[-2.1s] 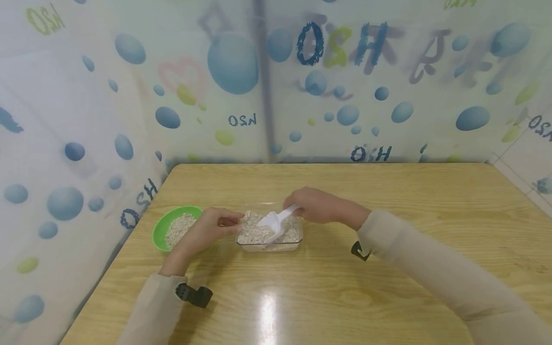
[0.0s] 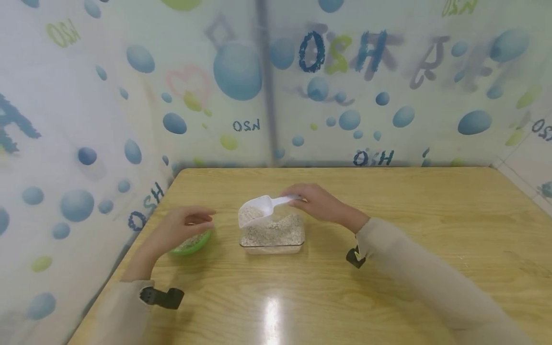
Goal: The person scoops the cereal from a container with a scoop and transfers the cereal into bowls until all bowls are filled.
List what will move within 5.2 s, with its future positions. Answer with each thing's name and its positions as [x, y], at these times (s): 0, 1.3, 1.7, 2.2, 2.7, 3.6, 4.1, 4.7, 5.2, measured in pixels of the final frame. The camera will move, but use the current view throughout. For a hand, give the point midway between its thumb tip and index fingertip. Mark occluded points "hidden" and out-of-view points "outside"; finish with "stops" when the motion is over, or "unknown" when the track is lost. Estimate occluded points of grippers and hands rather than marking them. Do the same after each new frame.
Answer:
white plastic scoop: [263, 207] [203, 209] [200, 212] [197, 213] [196, 214] [205, 196] [233, 193] [259, 202] [279, 217]
left hand: [209, 219] [162, 225] [162, 225] [162, 225] [162, 225] [162, 224] [172, 216] [227, 217] [240, 224]
right hand: [280, 200] [216, 197] [209, 200] [201, 200] [200, 199] [210, 184] [237, 181] [262, 192] [280, 203]

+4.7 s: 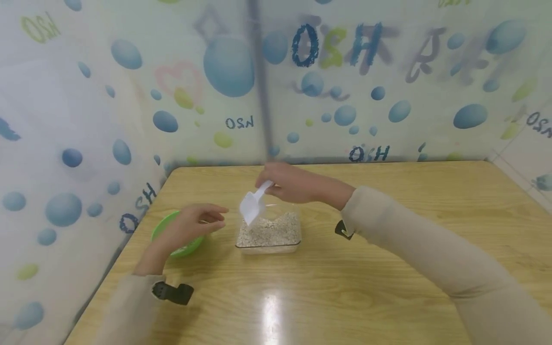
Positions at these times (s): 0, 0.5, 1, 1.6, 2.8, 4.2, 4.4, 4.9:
white plastic scoop: [254, 202] [274, 217] [280, 223] [274, 224] [267, 224] [258, 212] [250, 209] [221, 208]
left hand: [221, 218] [234, 225] [235, 225] [236, 224] [235, 224] [218, 222] [205, 221] [173, 220]
right hand: [256, 191] [275, 203] [285, 213] [280, 214] [279, 214] [276, 204] [267, 201] [239, 197]

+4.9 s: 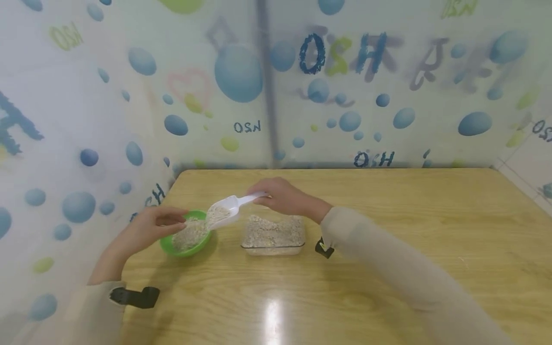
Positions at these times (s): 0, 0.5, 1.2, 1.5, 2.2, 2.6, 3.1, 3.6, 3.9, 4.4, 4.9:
white plastic scoop: [229, 208] [212, 210] [194, 216] [191, 217] [191, 219] [195, 217] [207, 207] [228, 198] [266, 195] [294, 201] [296, 206]
left hand: [182, 219] [161, 220] [163, 226] [164, 226] [163, 226] [163, 226] [161, 225] [183, 215] [217, 216] [241, 222] [243, 225]
right hand: [246, 198] [225, 199] [204, 204] [197, 202] [197, 208] [201, 204] [212, 195] [235, 186] [271, 184] [296, 190] [297, 190]

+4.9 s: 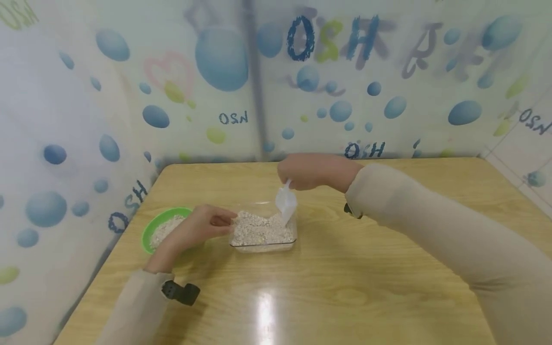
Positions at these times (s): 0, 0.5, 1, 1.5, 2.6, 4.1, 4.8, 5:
white plastic scoop: [286, 202] [282, 206] [277, 212] [268, 218] [260, 221] [250, 201] [218, 199] [209, 200]
left hand: [231, 223] [230, 222] [230, 223] [230, 223] [231, 224] [202, 218] [166, 219] [154, 220]
right hand: [287, 186] [287, 188] [285, 202] [277, 210] [274, 212] [269, 196] [238, 191] [228, 192]

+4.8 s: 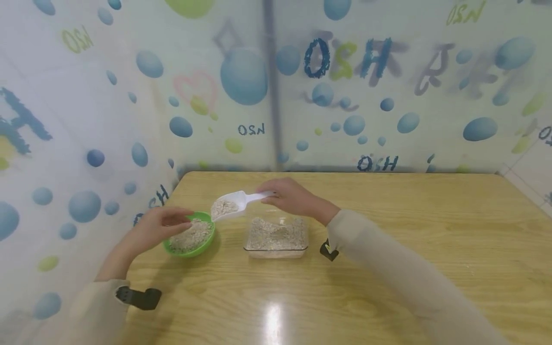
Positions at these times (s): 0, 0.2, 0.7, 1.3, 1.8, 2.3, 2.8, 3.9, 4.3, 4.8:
white plastic scoop: [235, 203] [227, 204] [212, 208] [202, 213] [201, 214] [201, 214] [200, 211] [223, 203] [252, 200] [276, 211]
left hand: [187, 220] [176, 220] [164, 224] [165, 229] [166, 229] [166, 229] [167, 229] [168, 223] [201, 218] [238, 225]
right hand: [254, 196] [245, 197] [226, 200] [211, 203] [204, 205] [200, 205] [200, 204] [225, 194] [254, 191] [277, 202]

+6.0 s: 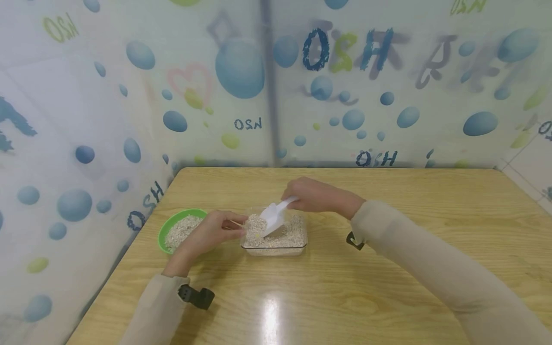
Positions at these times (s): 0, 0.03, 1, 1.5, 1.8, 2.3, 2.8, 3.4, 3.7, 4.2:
white plastic scoop: [274, 217] [274, 217] [271, 220] [272, 225] [271, 227] [272, 227] [273, 223] [276, 214] [267, 212] [242, 208]
left hand: [243, 226] [243, 226] [242, 225] [243, 225] [243, 225] [242, 225] [242, 226] [234, 224] [212, 220] [180, 218]
right hand: [282, 207] [281, 207] [280, 208] [284, 218] [286, 220] [287, 221] [289, 218] [293, 213] [285, 209] [259, 204]

